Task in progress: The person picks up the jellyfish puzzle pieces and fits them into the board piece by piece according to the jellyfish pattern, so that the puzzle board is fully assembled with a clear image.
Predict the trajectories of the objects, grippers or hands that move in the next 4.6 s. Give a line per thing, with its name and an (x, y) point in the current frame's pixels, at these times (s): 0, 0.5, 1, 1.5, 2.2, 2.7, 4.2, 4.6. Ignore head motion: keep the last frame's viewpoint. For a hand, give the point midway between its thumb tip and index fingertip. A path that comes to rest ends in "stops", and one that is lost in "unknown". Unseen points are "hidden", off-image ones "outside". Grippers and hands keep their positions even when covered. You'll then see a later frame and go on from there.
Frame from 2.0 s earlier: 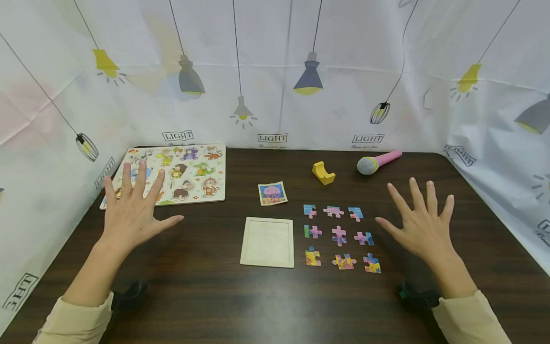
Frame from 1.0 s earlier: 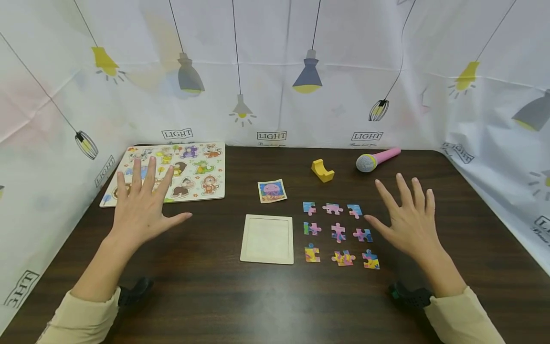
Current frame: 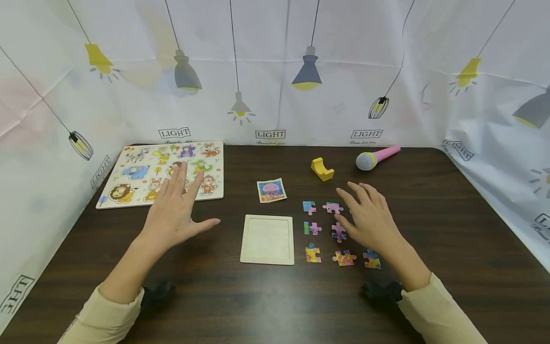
left hand: (222, 195) (239, 212) (251, 227) (258, 240) (259, 239) unknown
right hand: (345, 202) (327, 202) (316, 204) (315, 207) (317, 207) stops

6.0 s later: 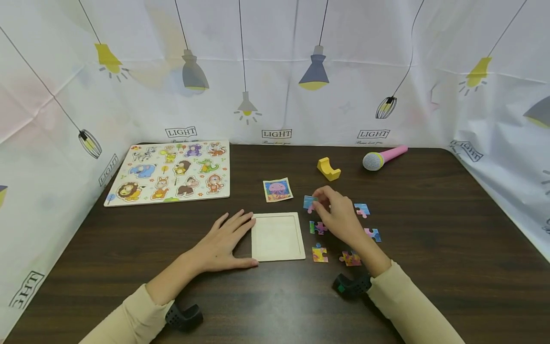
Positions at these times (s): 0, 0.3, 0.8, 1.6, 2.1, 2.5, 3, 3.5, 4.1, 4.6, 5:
blue and pink corner puzzle piece: (309, 203) (301, 205) (281, 219) (264, 222) stops
right hand: (321, 200) (313, 202) (294, 215) (277, 218) (274, 218) (274, 219) (271, 222) stops

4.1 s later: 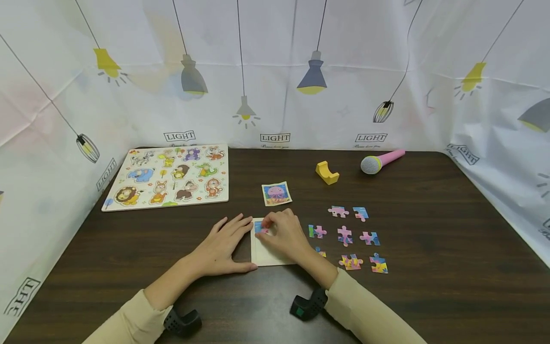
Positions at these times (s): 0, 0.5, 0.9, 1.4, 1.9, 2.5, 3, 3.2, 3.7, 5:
right hand: (269, 230) (269, 230) (269, 229) (276, 222) (296, 215) (326, 203) (343, 203) (345, 207) (346, 211) (346, 203)

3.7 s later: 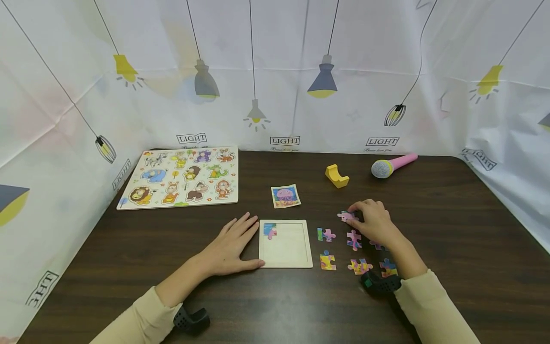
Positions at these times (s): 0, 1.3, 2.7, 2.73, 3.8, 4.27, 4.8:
pink jellyfish head puzzle piece: (347, 216) (345, 211) (300, 226) (299, 226) (282, 229) stops
right hand: (355, 215) (356, 207) (313, 221) (312, 221) (296, 223) (295, 224) (293, 227)

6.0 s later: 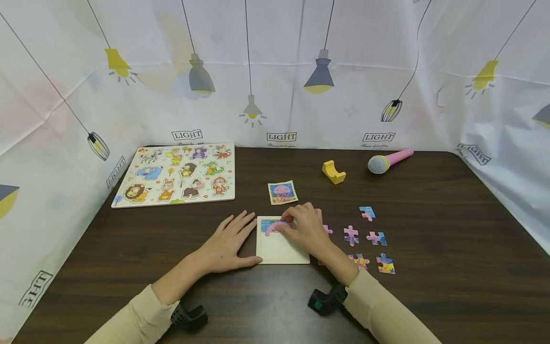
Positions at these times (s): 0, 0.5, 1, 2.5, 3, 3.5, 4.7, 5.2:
right hand: (288, 223) (289, 223) (290, 222) (350, 202) (368, 202) (372, 208) stops

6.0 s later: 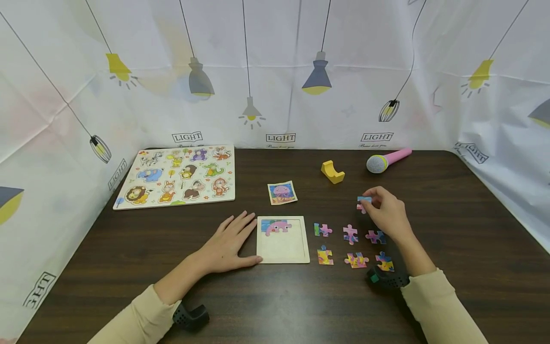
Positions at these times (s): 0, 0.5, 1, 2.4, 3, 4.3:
blue corner puzzle piece with pink tab: (364, 204) (346, 204) (328, 211) (293, 224) stops
right hand: (370, 197) (352, 199) (334, 206) (300, 220) (300, 221) (309, 217)

